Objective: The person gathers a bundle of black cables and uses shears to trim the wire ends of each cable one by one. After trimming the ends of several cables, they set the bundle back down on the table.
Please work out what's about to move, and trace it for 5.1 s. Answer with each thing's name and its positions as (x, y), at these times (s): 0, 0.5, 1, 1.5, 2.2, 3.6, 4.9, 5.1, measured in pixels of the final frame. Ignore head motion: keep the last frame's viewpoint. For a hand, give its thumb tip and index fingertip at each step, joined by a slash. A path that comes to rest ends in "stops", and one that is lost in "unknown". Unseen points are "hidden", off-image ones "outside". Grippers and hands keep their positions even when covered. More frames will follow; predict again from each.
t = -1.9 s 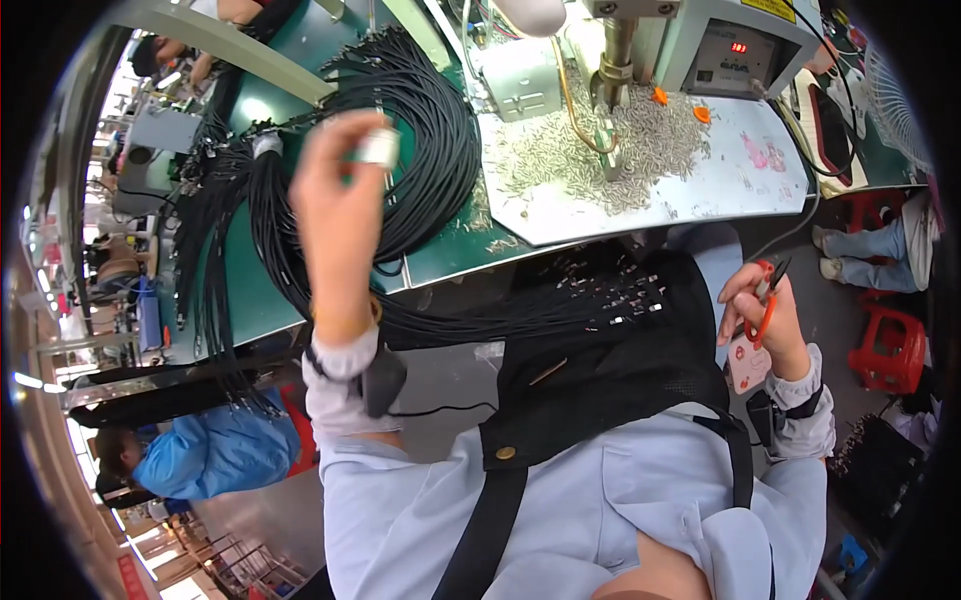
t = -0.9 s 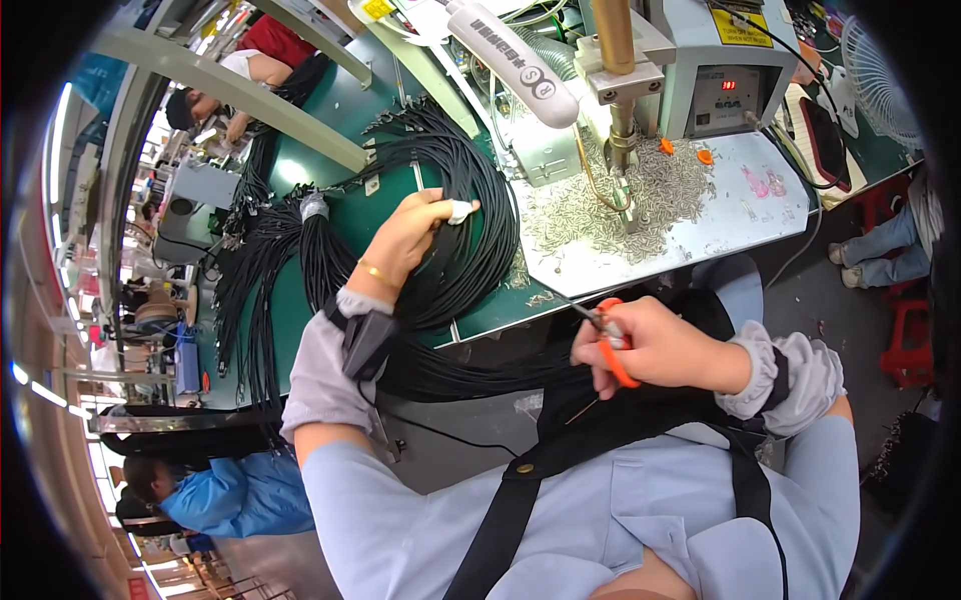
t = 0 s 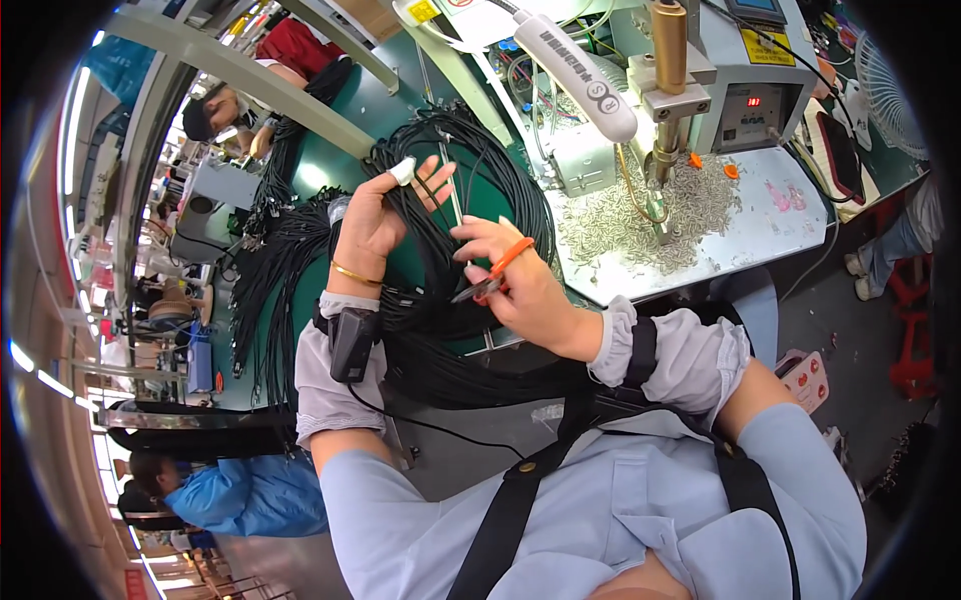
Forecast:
orange-handled shears: (495, 274) (480, 261) (387, 385) (470, 396) (574, 387) (609, 380) (628, 373) (647, 353)
bundle of black cables: (420, 225) (230, 304) (352, 386) (357, 378) (477, 367) (475, 389) stops
left hand: (402, 155)/(425, 154) (157, 264)/(164, 240) (322, 366)/(318, 342) (364, 366)/(342, 328) (526, 384)/(523, 342) (475, 360)/(475, 331) (475, 351)/(480, 318) (498, 363)/(502, 337)
right hand: (473, 279)/(466, 260) (478, 274)/(483, 264) (377, 411)/(372, 386) (445, 428)/(443, 402) (542, 400)/(539, 411) (582, 403)/(571, 407) (626, 381)/(626, 376) (661, 358)/(657, 353)

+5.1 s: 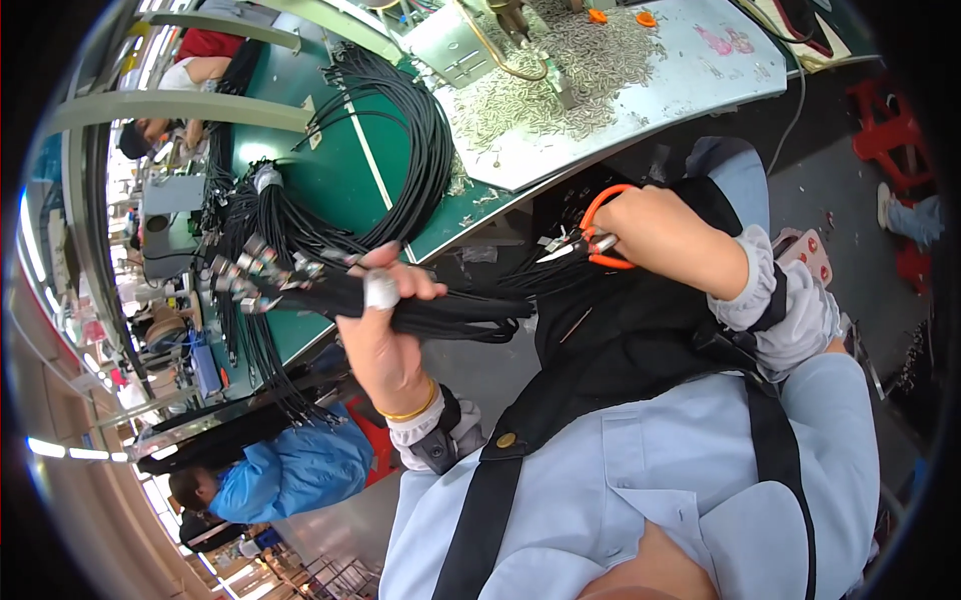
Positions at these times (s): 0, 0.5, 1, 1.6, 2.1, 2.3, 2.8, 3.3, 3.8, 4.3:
orange-handled shears: (592, 235) (571, 237) (574, 237) (618, 245) (674, 139) (629, 158) (635, 216) (628, 204) (619, 217) (614, 210)
bundle of black cables: (383, 304) (463, 241) (490, 230) (547, 227) (549, 211) (550, 206) (525, 196) (519, 195) (521, 198) (539, 216)
left hand: (390, 275)/(397, 247) (521, 227)/(510, 208) (544, 220)/(539, 190) (590, 223)/(579, 191) (577, 202)/(587, 192) (578, 208)/(587, 196) (554, 204)/(560, 179) (552, 194)/(554, 173) (554, 195)/(555, 180) (575, 203)/(555, 177)
right hand: (609, 239)/(604, 234) (585, 244)/(584, 235) (561, 260)/(572, 249) (585, 245)/(525, 161) (608, 156)/(583, 132) (594, 178)/(571, 169) (600, 179)/(592, 157) (597, 172)/(599, 154) (594, 193)/(591, 170) (595, 189)/(599, 178)

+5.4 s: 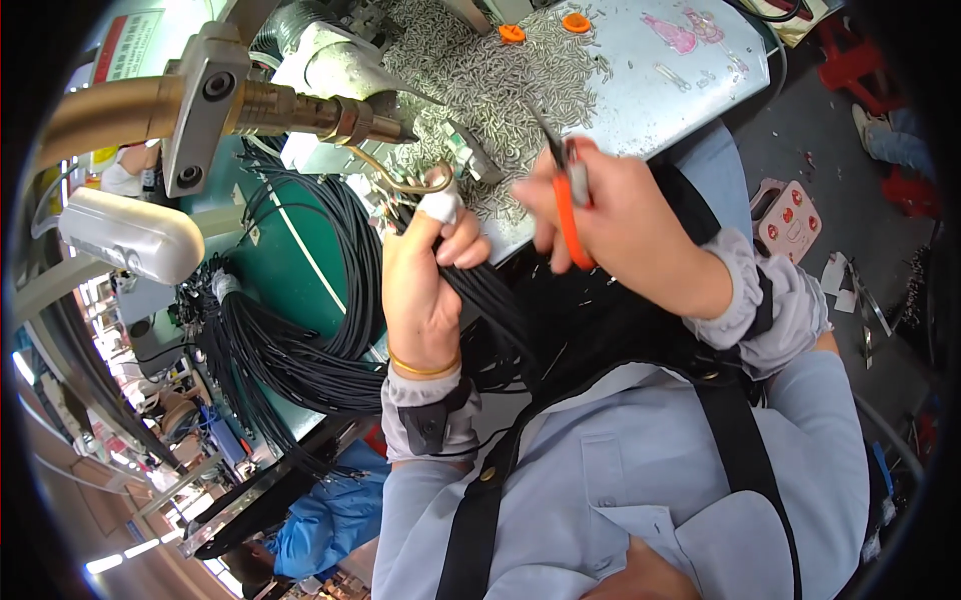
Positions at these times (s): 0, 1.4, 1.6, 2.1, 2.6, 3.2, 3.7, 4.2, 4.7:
orange-handled shears: (568, 187) (520, 188) (544, 202) (570, 291) (569, 279) (578, 260) (565, 246) (487, 115) (485, 116)
bundle of black cables: (435, 240) (448, 278) (437, 284) (438, 294) (450, 290) (439, 298) (427, 255) (413, 206) (409, 209)
left hand: (434, 189)/(443, 181) (483, 267)/(485, 245) (473, 273)/(470, 245) (478, 275)/(479, 247) (498, 282)/(492, 248) (487, 291)/(473, 261) (460, 235)/(455, 219) (431, 170)/(429, 163) (430, 176)/(428, 166)
right hand: (518, 205)/(544, 214) (484, 221)/(498, 222) (502, 223)/(494, 202) (529, 252)/(515, 239) (538, 245)/(527, 234) (547, 283)/(563, 239) (540, 266)/(582, 255) (475, 137)/(491, 145) (473, 137)/(480, 134)

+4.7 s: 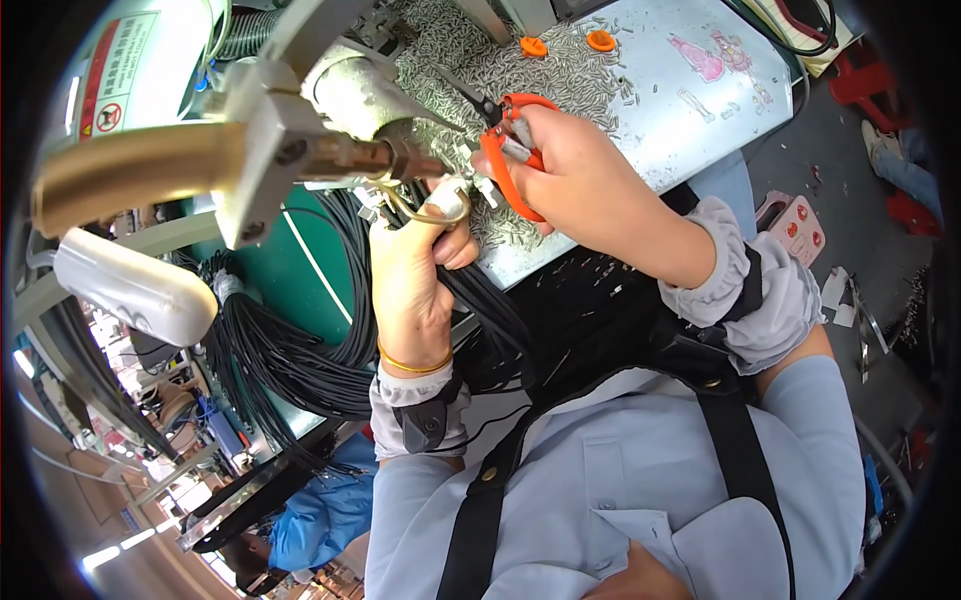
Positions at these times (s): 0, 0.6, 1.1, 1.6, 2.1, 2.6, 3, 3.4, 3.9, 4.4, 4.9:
orange-handled shears: (503, 135) (576, 234) (589, 329) (573, 262) (566, 302) (560, 181) (505, 136) (502, 136) (530, 252) (580, 331) (570, 272)
bundle of black cables: (420, 228) (471, 308) (452, 324) (459, 323) (449, 328) (438, 252) (424, 227) (421, 233) (466, 309) (441, 324) (455, 324)
left hand: (443, 195)/(441, 183) (518, 297)/(507, 264) (488, 327)/(476, 271) (514, 307)/(486, 282) (506, 316)/(476, 286) (455, 202)/(458, 195) (442, 191)/(441, 196) (446, 190)/(445, 189) (499, 299)/(502, 262) (493, 322)/(485, 278) (506, 304)/(493, 279)
right hand: (489, 157)/(497, 153) (516, 286)/(511, 263) (535, 278)/(517, 277) (534, 278)/(531, 265) (550, 327)/(584, 304) (521, 209)/(546, 208) (502, 160)/(506, 164) (495, 159)/(510, 163) (504, 277)/(513, 264) (530, 279)/(515, 270) (536, 292)/(527, 268)

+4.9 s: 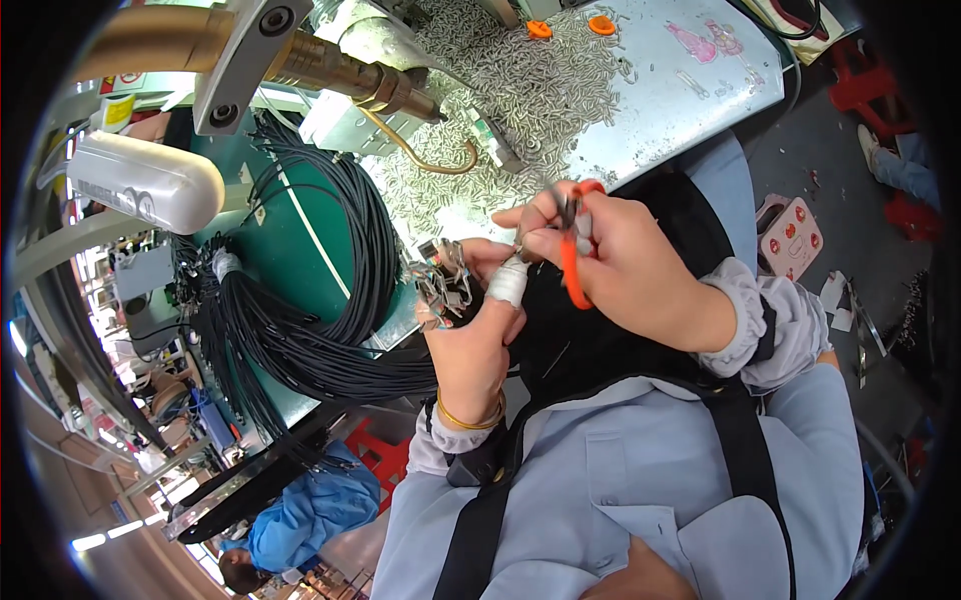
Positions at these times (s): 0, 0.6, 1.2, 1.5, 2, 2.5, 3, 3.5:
orange-handled shears: (572, 237) (575, 270) (570, 271) (570, 241) (514, 108) (511, 108) (550, 210) (625, 265)
bundle of black cables: (455, 289) (478, 303) (440, 291) (432, 245) (425, 196) (423, 197) (485, 274) (453, 268)
left hand: (508, 269)/(495, 245) (524, 265)/(495, 247) (499, 271)/(478, 247) (475, 222)/(471, 208) (448, 158)/(451, 156) (451, 164)/(452, 158) (511, 253)/(509, 232) (498, 258)/(492, 231)
right hand: (539, 257)/(530, 233) (550, 243)/(553, 234) (550, 292)/(594, 272) (537, 255)/(575, 262) (487, 131)/(515, 136) (488, 130)/(512, 131) (520, 229)/(533, 212) (624, 251)/(603, 227)

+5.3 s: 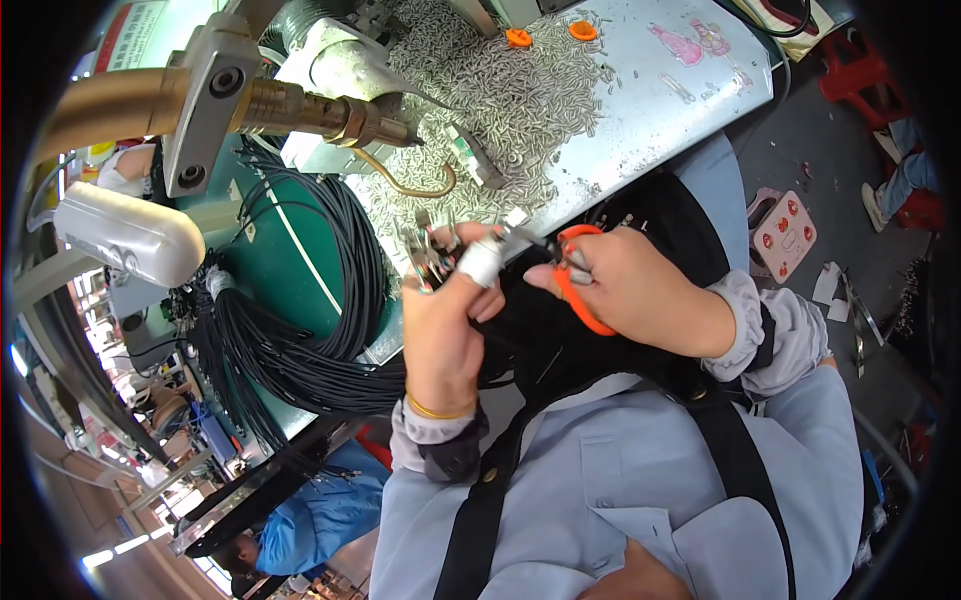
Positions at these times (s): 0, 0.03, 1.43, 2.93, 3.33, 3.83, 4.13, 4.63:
orange-handled shears: (566, 265) (565, 256) (583, 150) (581, 282) (585, 259) (562, 261) (522, 139) (484, 125)
bundle of black cables: (446, 265) (438, 257) (408, 275) (466, 292) (447, 300) (428, 259) (412, 219) (402, 215)
left hand: (478, 252)/(475, 233) (472, 242)/(472, 225) (458, 247)/(457, 221) (509, 279)/(492, 252) (498, 289)/(483, 260) (473, 242)/(466, 223) (437, 178)/(431, 172) (428, 183)/(423, 176)
right hand: (544, 284)/(582, 272) (543, 275)/(580, 267) (538, 159)/(552, 143) (530, 251)/(534, 235) (540, 268)/(569, 242) (540, 281)/(575, 269) (497, 155)/(523, 157) (480, 138)/(499, 145)

